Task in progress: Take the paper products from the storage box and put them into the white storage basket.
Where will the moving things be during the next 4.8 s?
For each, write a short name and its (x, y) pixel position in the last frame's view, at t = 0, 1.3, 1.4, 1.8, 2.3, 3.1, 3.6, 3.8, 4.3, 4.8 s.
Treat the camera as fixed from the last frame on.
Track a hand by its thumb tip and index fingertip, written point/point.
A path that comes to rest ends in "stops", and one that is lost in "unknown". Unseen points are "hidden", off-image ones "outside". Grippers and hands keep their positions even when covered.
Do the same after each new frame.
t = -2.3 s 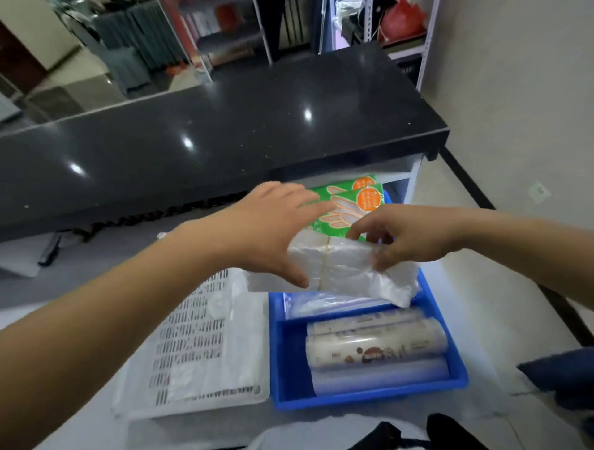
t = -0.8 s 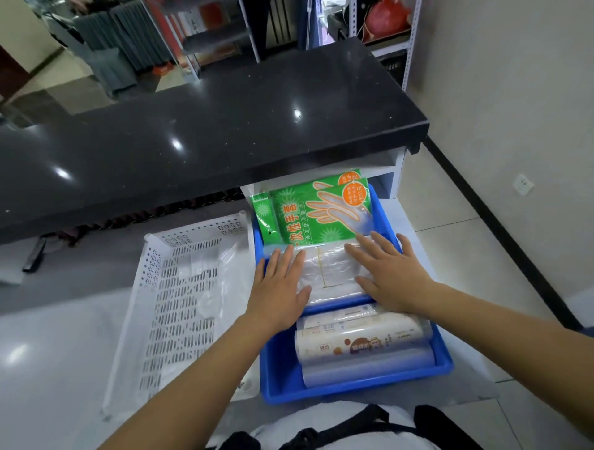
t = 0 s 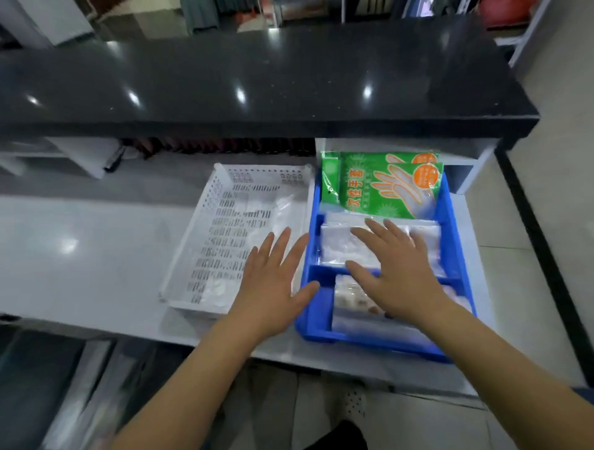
white rubber-banded paper bundle: hidden (95, 406) (95, 406) (95, 406) (96, 400) outside outside outside outside (95, 338)
left hand: (311, 282)/(299, 233) outside outside outside/(30, 435) (92, 430)/(93, 400) outside/(6, 434) outside outside outside (97, 251)/(123, 227)
right hand: (343, 264)/(345, 230) outside/(31, 433) outside/(43, 419) outside/(74, 417) outside/(86, 420) outside/(42, 423) outside outside outside (111, 338)/(97, 282)

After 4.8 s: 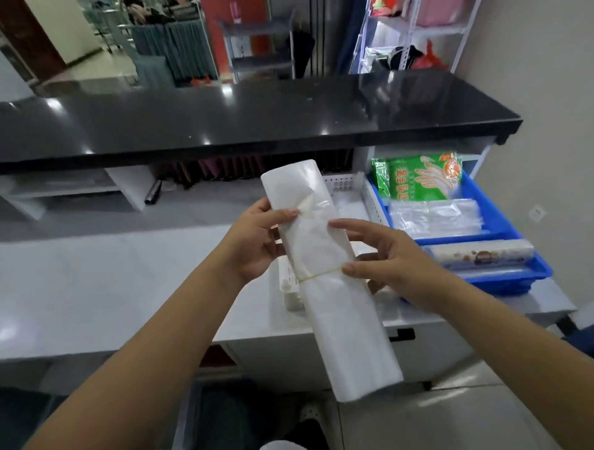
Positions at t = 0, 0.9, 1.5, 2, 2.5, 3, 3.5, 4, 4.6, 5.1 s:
white rubber-banded paper bundle: (328, 276) (302, 237) (302, 239) (301, 239) (290, 244) stops
white rubber-banded paper bundle: outside outside outside outside outside outside outside outside outside (138, 386)
left hand: (299, 216)/(303, 201) (280, 240)/(286, 222) (281, 237)/(284, 221) (279, 236)/(287, 240) (242, 381)/(200, 371) outside outside outside outside (149, 430)/(135, 403)
right hand: (346, 271)/(333, 225) (305, 243)/(305, 219) (296, 262)/(298, 221) (293, 265)/(293, 224) (233, 353)/(214, 326) outside/(175, 446) outside outside outside/(159, 442) (161, 395)/(141, 376)

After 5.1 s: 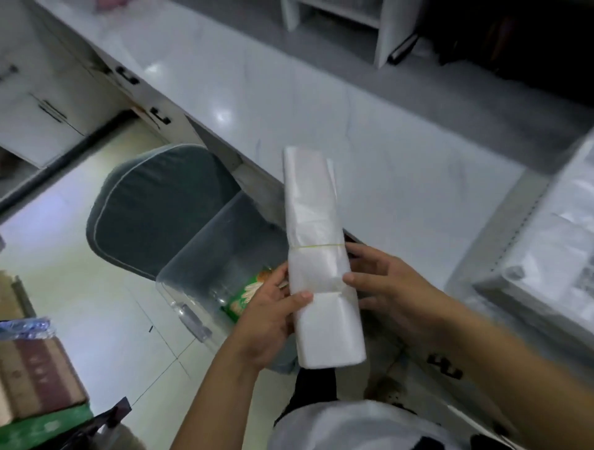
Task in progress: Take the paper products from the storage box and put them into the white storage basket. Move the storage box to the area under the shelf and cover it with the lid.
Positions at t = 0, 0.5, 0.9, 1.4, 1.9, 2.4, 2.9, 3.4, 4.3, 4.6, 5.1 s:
white rubber-banded paper bundle: (320, 252) outside outside outside outside (582, 219) (580, 221) (589, 219) stops
clear plastic storage box: (237, 283) (237, 283) (237, 283) (237, 283) (237, 283) (237, 283) (237, 283) (237, 283) (237, 283) (237, 283) (247, 265)
left hand: (314, 295)/(310, 261) outside outside outside outside outside outside outside (266, 421)/(225, 390) (193, 342)/(192, 342) (180, 315)/(191, 317)
right hand: (340, 282)/(330, 249) outside outside outside (580, 263)/outside (554, 254)/(589, 223) (536, 256)/(587, 225) (567, 263)/(582, 229) (337, 410)/(330, 360) (304, 405)/(312, 359) (286, 420)/(312, 381)

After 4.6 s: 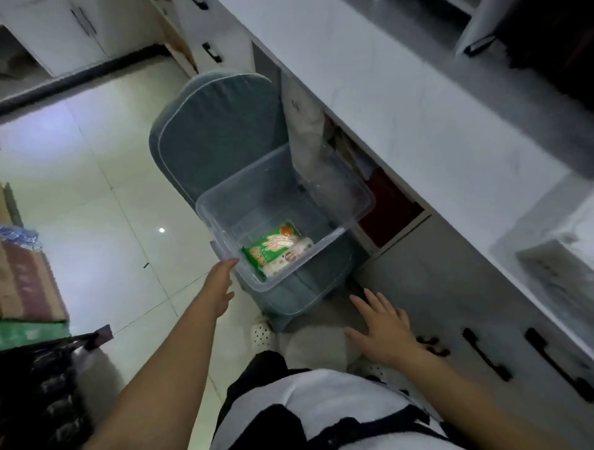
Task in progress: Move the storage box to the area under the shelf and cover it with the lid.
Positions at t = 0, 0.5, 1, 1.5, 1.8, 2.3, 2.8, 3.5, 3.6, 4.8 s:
clear plastic storage box: (284, 215) (277, 210) (253, 235) (242, 251) (242, 250) (262, 255) (355, 368) outside outside outside
left hand: (240, 257)/(231, 261) (224, 234)/(230, 241) (188, 271)/(194, 273) (161, 298)/(168, 299) (160, 290)/(164, 296) (162, 251)/(170, 253) (296, 272)/(294, 277) outside outside outside
right hand: (344, 325)/(352, 292) (326, 334)/(348, 310) (283, 243)/(297, 228) (288, 165)/(287, 191) (292, 162)/(288, 192) (359, 201)/(343, 228) outside outside outside outside

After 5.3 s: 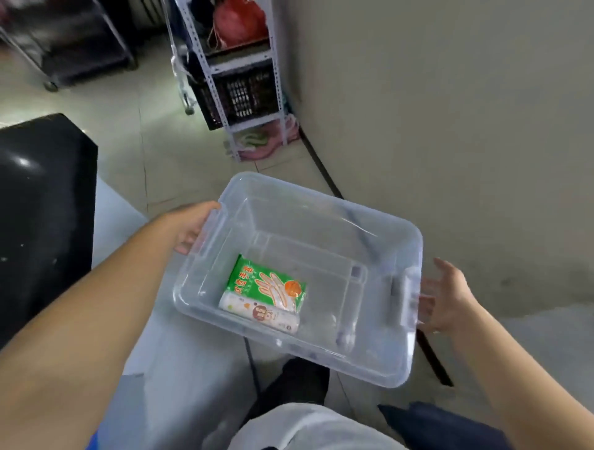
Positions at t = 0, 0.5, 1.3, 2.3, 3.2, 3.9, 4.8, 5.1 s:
clear plastic storage box: (302, 276) (269, 165) (135, 94) (108, 17) (139, 75) (174, 105) stops
left hand: (224, 209)/(218, 228) (191, 143)/(190, 164) (55, 88)/(65, 103) outside/(63, 4) (138, 49)/(140, 56) (173, 79)/(174, 87) (200, 82)/(205, 71) (203, 76)/(208, 71)
right hand: (431, 264)/(407, 284) (343, 110)/(338, 133) (165, 35)/(170, 55) outside/(148, 13) (146, 76)/(143, 85) (186, 112)/(184, 119) (176, 112)/(187, 113) (176, 114)/(188, 116)

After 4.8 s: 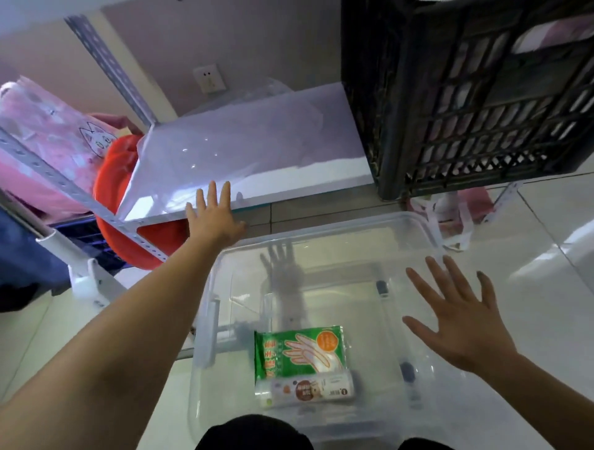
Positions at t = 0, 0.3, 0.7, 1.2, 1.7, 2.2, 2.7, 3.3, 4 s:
clear plastic box lid: (223, 153) (223, 150) (226, 186) (244, 194) (289, 282) (336, 294) (332, 306) (340, 312) (339, 309)
left hand: (246, 221)/(226, 183) (221, 210)/(218, 187) (210, 264)/(222, 244) (62, 303)/(34, 260) (35, 221)/outside (168, 275)/(165, 270) (199, 342)/(199, 302) (193, 311)/(203, 329) (225, 310)/(197, 287)
right hand: (408, 314)/(416, 268) (406, 318)/(415, 277) (407, 317)/(412, 269) (381, 229)/(442, 163) (501, 232)/(493, 208) (506, 264)/(506, 268) (442, 290)/(441, 255) (308, 370)/(311, 312) (306, 365)/(310, 311)

